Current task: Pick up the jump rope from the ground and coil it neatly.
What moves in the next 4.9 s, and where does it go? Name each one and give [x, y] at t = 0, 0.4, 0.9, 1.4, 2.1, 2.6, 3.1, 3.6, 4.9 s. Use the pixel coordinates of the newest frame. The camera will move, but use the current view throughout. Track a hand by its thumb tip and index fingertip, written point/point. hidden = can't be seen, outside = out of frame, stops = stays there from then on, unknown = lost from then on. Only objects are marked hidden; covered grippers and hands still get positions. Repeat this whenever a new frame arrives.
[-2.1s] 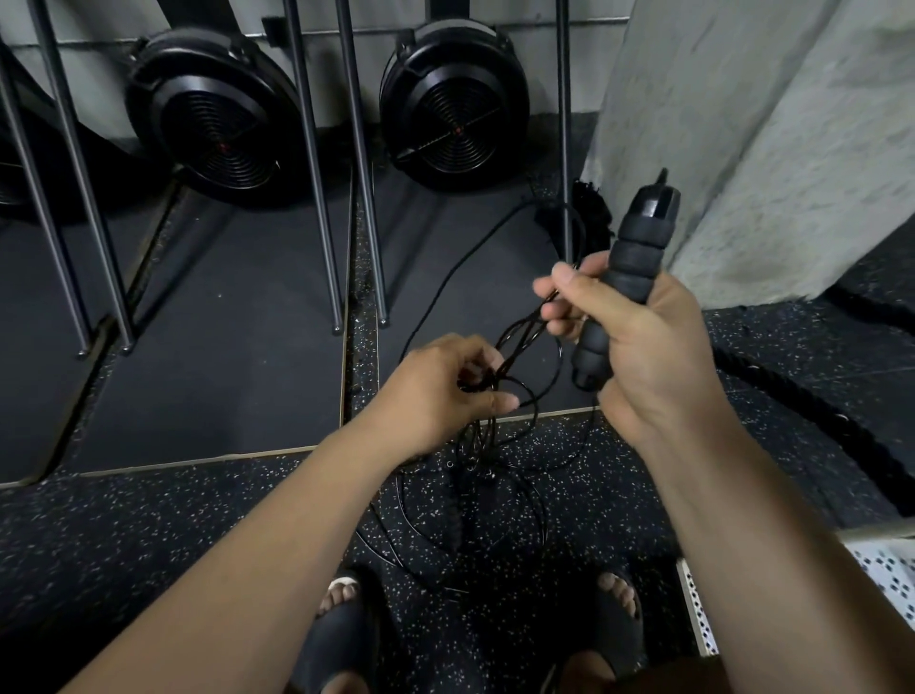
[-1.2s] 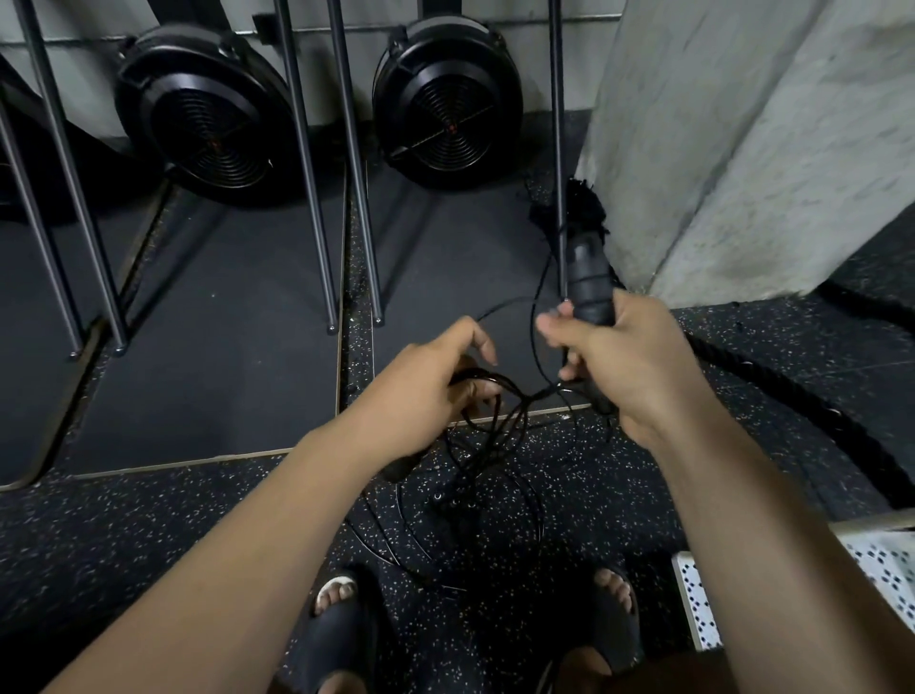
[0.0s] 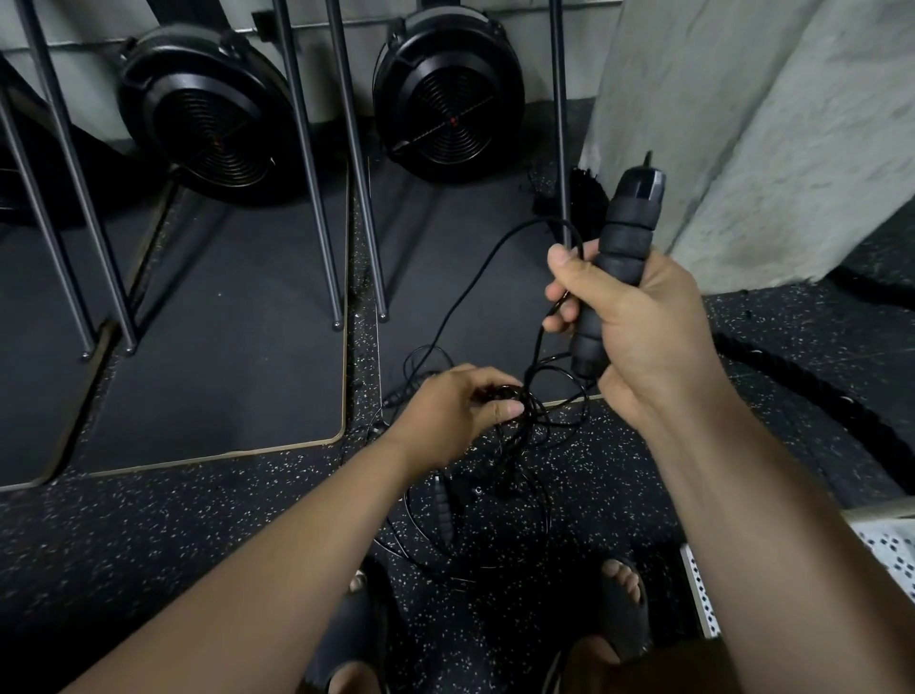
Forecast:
black jump rope with foam handles: [615, 279] [627, 272] [621, 271] [596, 279] [605, 278] [624, 274] [640, 266] [639, 266] [648, 265]
left hand: [521, 410]/[520, 391] [486, 395]/[478, 387] [484, 372]/[466, 378] [514, 395]/[500, 364] [492, 389]/[472, 368] [493, 389]/[479, 371] [479, 360]/[462, 336] [473, 343]/[446, 334] [468, 374]/[450, 354]
right hand: [554, 255]/[571, 263] [568, 250]/[588, 260] [560, 252]/[576, 262] [532, 259]/[554, 267] [542, 258]/[562, 266] [563, 255]/[577, 260] [579, 249]/[593, 253] [576, 246]/[591, 258] [585, 245]/[601, 254]

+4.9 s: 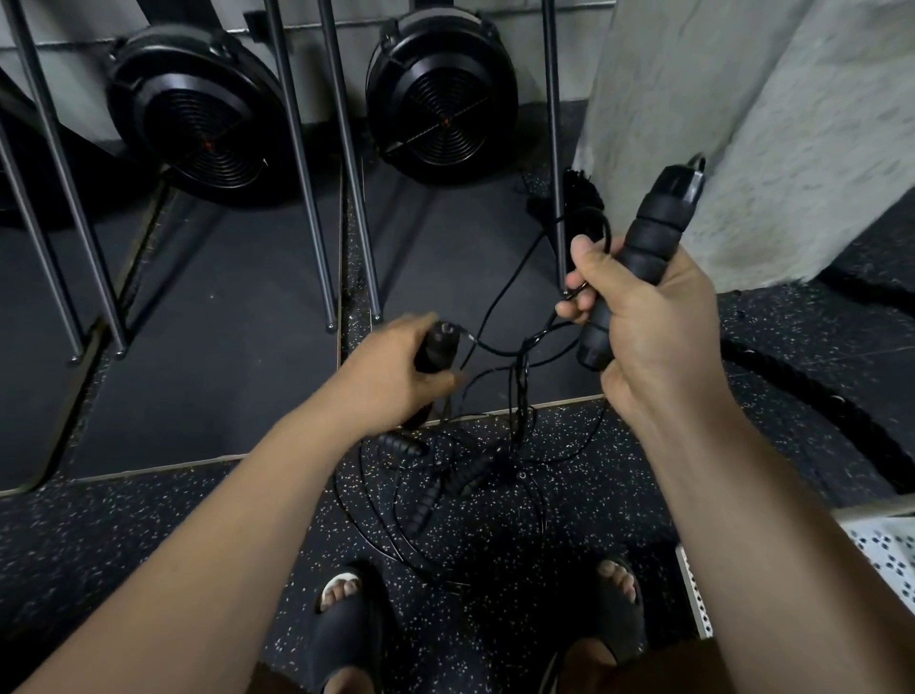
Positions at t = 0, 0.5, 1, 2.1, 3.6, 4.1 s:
black jump rope with foam handles: [640, 266] [596, 278] [602, 277] [556, 295] [507, 339] [634, 269]
left hand: [462, 376]/[443, 357] [514, 377]/[501, 369] [512, 378]/[502, 383] [454, 321]/[452, 324] [384, 267]/[403, 281] [376, 318]/[386, 349]
right hand: [577, 246]/[593, 256] [536, 264]/[553, 266] [539, 255]/[553, 264] [493, 304]/[509, 300] [491, 298]/[487, 328] [625, 206]/[615, 274]

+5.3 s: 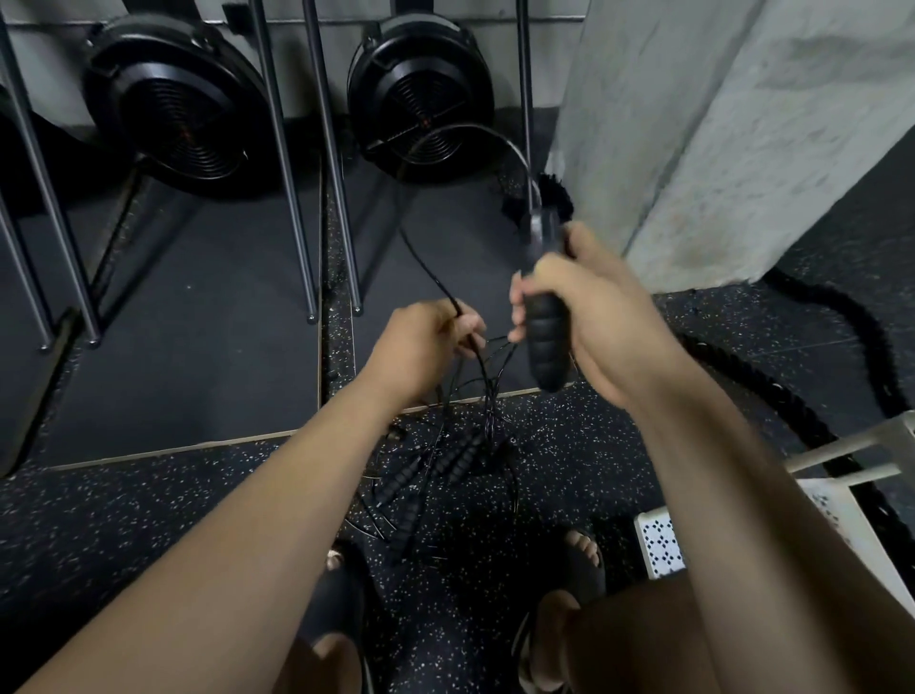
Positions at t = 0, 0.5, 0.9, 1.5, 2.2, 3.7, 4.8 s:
black jump rope with foam handles: [546, 308] [489, 327] [517, 323] [549, 319] [513, 337] [514, 328] [500, 346]
left hand: [467, 320]/[478, 336] [412, 236]/[435, 246] [440, 299]/[458, 282] [465, 337]/[472, 352] [397, 260]/[428, 284] [467, 371]/[485, 370] [420, 295]/[434, 301]
right hand: [522, 284]/[523, 268] [463, 330]/[479, 330] [475, 294]/[476, 295] [509, 278]/[509, 264] [464, 307]/[472, 293] [469, 282]/[485, 274] [451, 314]/[464, 304]

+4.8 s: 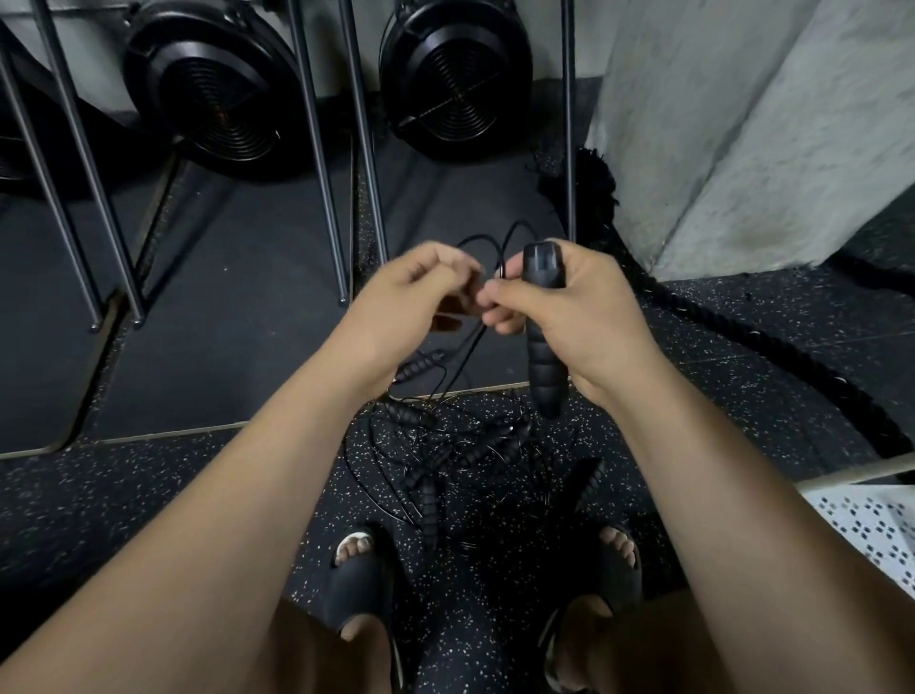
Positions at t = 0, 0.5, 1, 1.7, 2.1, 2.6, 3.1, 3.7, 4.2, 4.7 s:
black jump rope with foam handles: [545, 332] [597, 284] [531, 348] [589, 283] [574, 340] [547, 337] [593, 290] [540, 360] [578, 293] [569, 345]
left hand: [458, 275]/[473, 281] [478, 348]/[472, 365] [482, 269]/[489, 278] [496, 379]/[509, 385] [501, 314]/[491, 331] [453, 256]/[480, 287] [496, 365]/[502, 377] [457, 252]/[469, 270] [514, 349]/[525, 370] [490, 294]/[501, 300]
right hand: [492, 295]/[506, 285] [573, 213]/[589, 205] [482, 331]/[484, 308] [556, 219]/[578, 205] [520, 307]/[525, 286] [490, 312]/[497, 295] [562, 231]/[565, 216] [486, 336]/[489, 317] [532, 242]/[556, 222] [519, 319]/[514, 288]

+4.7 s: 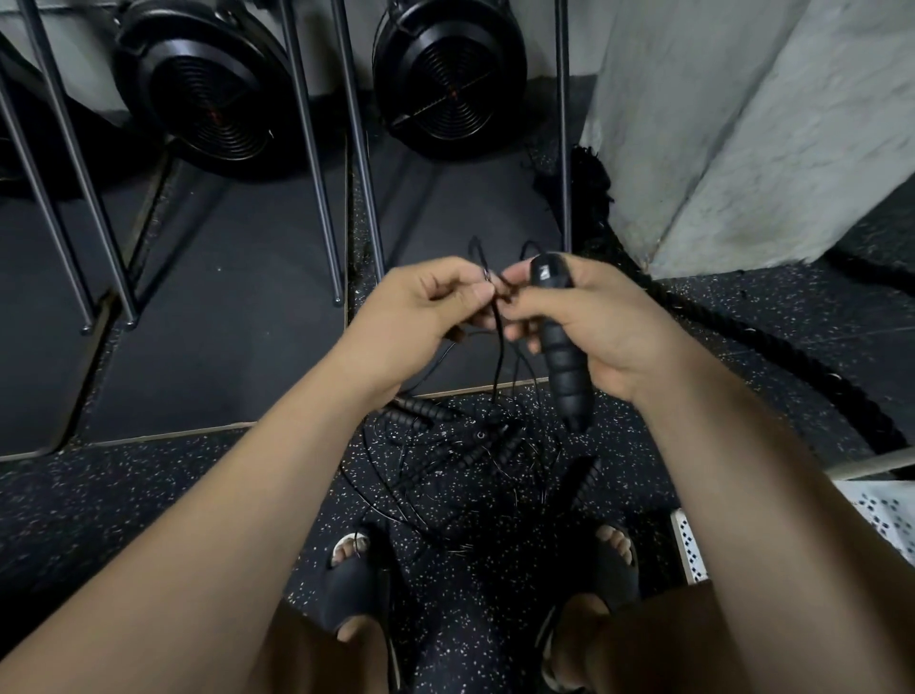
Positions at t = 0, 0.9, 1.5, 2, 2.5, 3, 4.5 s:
black jump rope with foam handles: [562, 343] [570, 295] [536, 363] [554, 313] [570, 313] [499, 340] [430, 319]
left hand: [483, 293]/[494, 299] [490, 368]/[503, 376] [450, 266]/[465, 264] [523, 334]/[529, 359] [503, 397]/[507, 362] [463, 294]/[484, 275] [357, 206]/[369, 226]
right hand: [512, 318]/[507, 287] [534, 237]/[541, 216] [476, 343]/[481, 326] [512, 259]/[521, 239] [543, 238]/[554, 228] [518, 273]/[509, 282] [414, 394]/[411, 333]

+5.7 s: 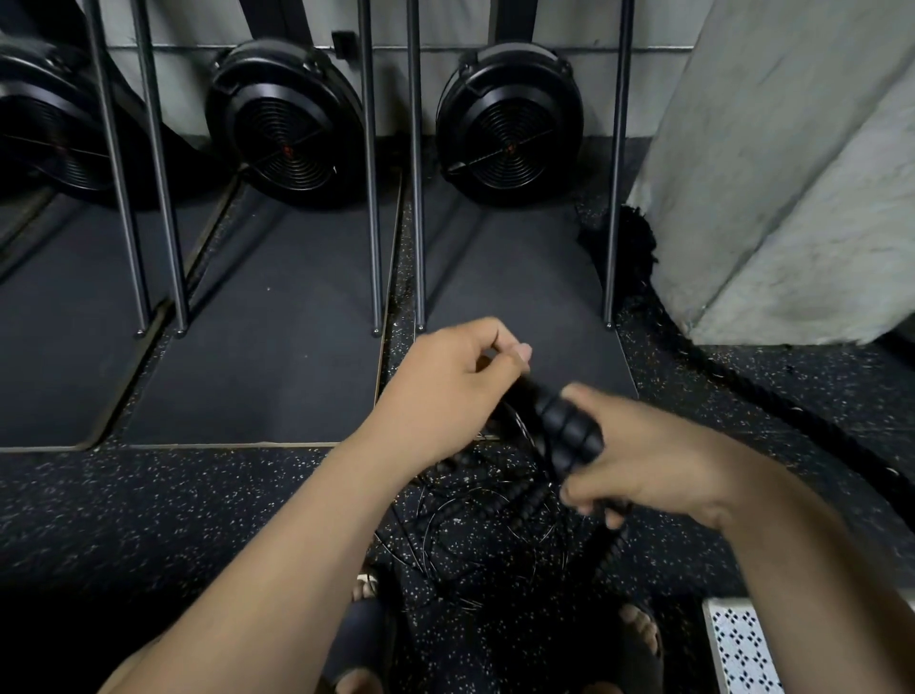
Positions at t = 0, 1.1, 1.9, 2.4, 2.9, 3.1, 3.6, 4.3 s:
black jump rope with foam handles: [555, 429] [532, 470] [604, 324] [532, 456] [523, 417] [574, 324] [561, 398] [544, 331]
left hand: [524, 348]/[518, 374] [527, 358]/[521, 372] [539, 370]/[527, 404] [549, 384]/[502, 400] [504, 355]/[500, 379] [525, 341]/[536, 402] [528, 361]/[504, 400] [501, 369]/[510, 418]
right hand: [570, 501]/[555, 441] [558, 538]/[532, 478] [575, 368]/[589, 324] [555, 515]/[532, 448] [575, 517]/[503, 415] [577, 405]/[558, 340] [557, 454]/[571, 396] [579, 406]/[568, 341]

